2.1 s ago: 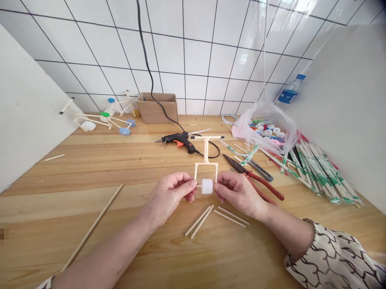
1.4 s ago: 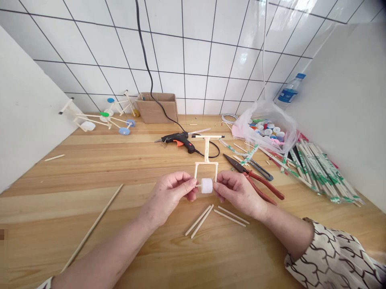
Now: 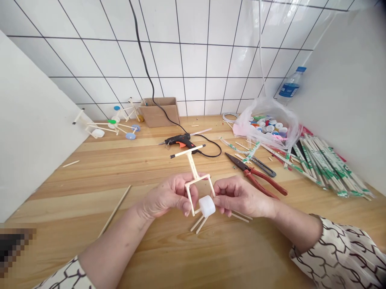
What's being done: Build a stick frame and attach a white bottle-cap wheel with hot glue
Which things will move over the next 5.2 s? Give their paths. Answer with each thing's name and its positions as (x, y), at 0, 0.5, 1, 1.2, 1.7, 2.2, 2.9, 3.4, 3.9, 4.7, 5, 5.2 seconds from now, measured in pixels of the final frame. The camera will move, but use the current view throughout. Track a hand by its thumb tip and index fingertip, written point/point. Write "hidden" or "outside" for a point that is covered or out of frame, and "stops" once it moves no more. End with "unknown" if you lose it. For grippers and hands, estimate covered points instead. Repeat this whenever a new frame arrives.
wooden stick fork frame with T-handle: (197, 178) (192, 188) (187, 184) (185, 184) (184, 180) (180, 172) (178, 174) (176, 179) (186, 178) (188, 180) (192, 183) (193, 182)
white bottle-cap wheel on short axle: (207, 206) (205, 214) (205, 209) (204, 208) (204, 202) (202, 192) (199, 196) (199, 201) (205, 188) (204, 193) (207, 199) (207, 202)
left hand: (197, 211)/(206, 190) (191, 226)/(209, 198) (185, 223)/(205, 190) (183, 223)/(205, 188) (182, 218)/(202, 185) (183, 206)/(199, 173) (176, 210)/(197, 175) (170, 218)/(195, 182) (194, 208)/(202, 176) (196, 210)/(203, 178) (197, 216)/(208, 188) (197, 217)/(209, 191)
right hand: (209, 201)/(214, 206) (208, 210)/(211, 213) (211, 199)/(212, 207) (214, 192)/(214, 205) (214, 193)/(211, 199) (210, 206)/(212, 175) (219, 193)/(217, 176) (211, 209)/(207, 200) (215, 181)/(213, 179) (211, 185)/(209, 184) (209, 190)/(209, 196) (208, 195)/(210, 201)

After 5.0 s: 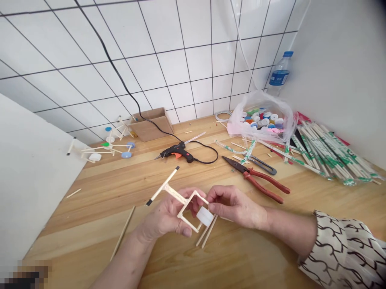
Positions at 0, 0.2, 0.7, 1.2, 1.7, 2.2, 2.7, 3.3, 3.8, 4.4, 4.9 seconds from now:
wooden stick fork frame with T-handle: (186, 202) (189, 202) (198, 176) (196, 178) (202, 170) (201, 182) stops
white bottle-cap wheel on short axle: (205, 216) (204, 220) (207, 199) (203, 203) (215, 233) (204, 207) (209, 205) (211, 208) (214, 215) (215, 217) (216, 220)
left hand: (194, 239)/(205, 202) (193, 242)/(205, 207) (203, 206)/(204, 190) (210, 203)/(203, 197) (218, 235)/(218, 222) (210, 219)/(208, 200) (205, 210)/(205, 196) (201, 204)/(203, 215) (199, 216)/(205, 227) (205, 217)/(205, 233) (208, 218)/(204, 236)
right hand: (206, 206)/(208, 210) (204, 212)/(209, 215) (208, 194)/(214, 201) (206, 196)/(213, 203) (214, 185)/(219, 193) (217, 191)/(221, 200) (214, 207)/(219, 217) (211, 230)/(205, 194) (210, 231)/(203, 210) (208, 235)/(210, 227) (209, 240)/(210, 229)

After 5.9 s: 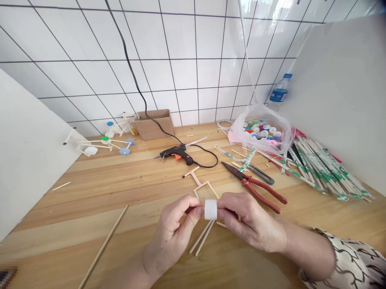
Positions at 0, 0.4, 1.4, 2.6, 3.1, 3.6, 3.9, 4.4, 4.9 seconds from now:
white bottle-cap wheel on short axle: (210, 210) (208, 217) (208, 221) (205, 215) (207, 206) stops
left hand: (200, 208)/(202, 215) (215, 230)/(214, 204) (219, 233)/(218, 217) (214, 228)/(214, 208) (206, 211)/(209, 196) (210, 213)/(213, 202) (211, 214)/(212, 205) (211, 211)/(212, 203) (213, 215)/(209, 196)
right hand: (219, 214)/(217, 221) (217, 218)/(221, 232) (221, 231)/(226, 244) (212, 216)/(225, 233) (215, 208)/(219, 216) (212, 219)/(205, 204) (211, 220)/(204, 204) (213, 218)/(205, 205) (211, 216)/(202, 203)

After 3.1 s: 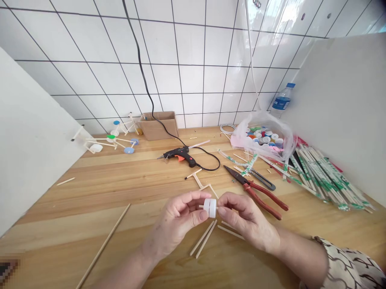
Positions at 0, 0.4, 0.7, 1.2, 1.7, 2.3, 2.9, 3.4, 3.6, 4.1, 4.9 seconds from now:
wooden stick fork frame with T-handle: (201, 188) (201, 188) (201, 188) (201, 188) (201, 188) (203, 189) (203, 190) (202, 191) (202, 186) (207, 182) (215, 178)
white bottle-cap wheel on short axle: (210, 208) (211, 210) (210, 211) (210, 210) (211, 210) (220, 191) (217, 196) (216, 198) (216, 198) (214, 203) (219, 194)
left hand: (209, 213)/(212, 199) (213, 215)/(216, 205) (214, 216)/(215, 208) (214, 214)/(215, 205) (215, 217)/(211, 198) (199, 191)/(197, 194) (197, 193)/(199, 197) (195, 195)/(199, 195) (198, 189)/(198, 187) (204, 185)/(202, 184) (215, 196)/(211, 197)
right hand: (218, 210)/(222, 219) (214, 222)/(208, 206) (213, 222)/(208, 206) (215, 221)/(207, 207) (213, 218)/(204, 205) (219, 196)/(216, 186) (217, 203)/(212, 193) (215, 205)/(211, 194) (216, 204)/(212, 193) (215, 211)/(209, 199) (219, 201)/(215, 193)

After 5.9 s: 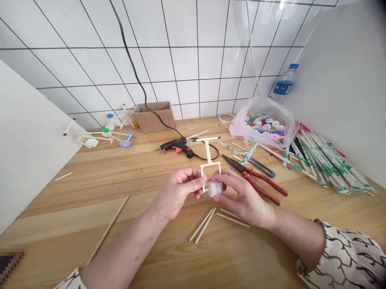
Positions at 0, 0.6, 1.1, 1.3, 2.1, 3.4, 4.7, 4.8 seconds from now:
left hand: (210, 180)/(204, 185) (211, 182)/(206, 185) (210, 181)/(206, 186) (210, 182)/(206, 186) (211, 181)/(206, 186) (208, 178)/(210, 181) (213, 179)/(214, 180) (215, 181)/(216, 180)

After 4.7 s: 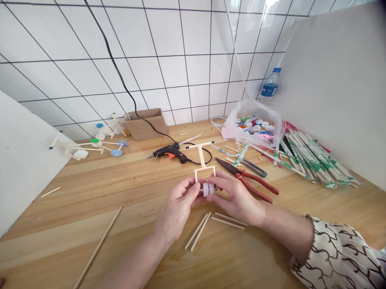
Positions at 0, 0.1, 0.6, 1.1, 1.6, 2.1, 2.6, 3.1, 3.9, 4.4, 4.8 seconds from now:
wooden stick fork frame with T-handle: (204, 168) (203, 168) (201, 176) (201, 175) (200, 180) (200, 177) (200, 180) (202, 174) (204, 170) stops
left hand: (204, 183)/(206, 184) (207, 186)/(208, 184) (212, 194)/(208, 188) (211, 193)/(208, 189) (213, 195)/(208, 190) (209, 190)/(206, 183) (209, 190)/(205, 183) stops
right hand: (208, 196)/(199, 184) (208, 197)/(199, 185) (206, 198)/(199, 190) (205, 198)/(205, 193) (205, 199)/(200, 193) (212, 190)/(200, 188) (211, 185)/(209, 184) (213, 191)/(215, 194) (211, 185)/(214, 190) stops

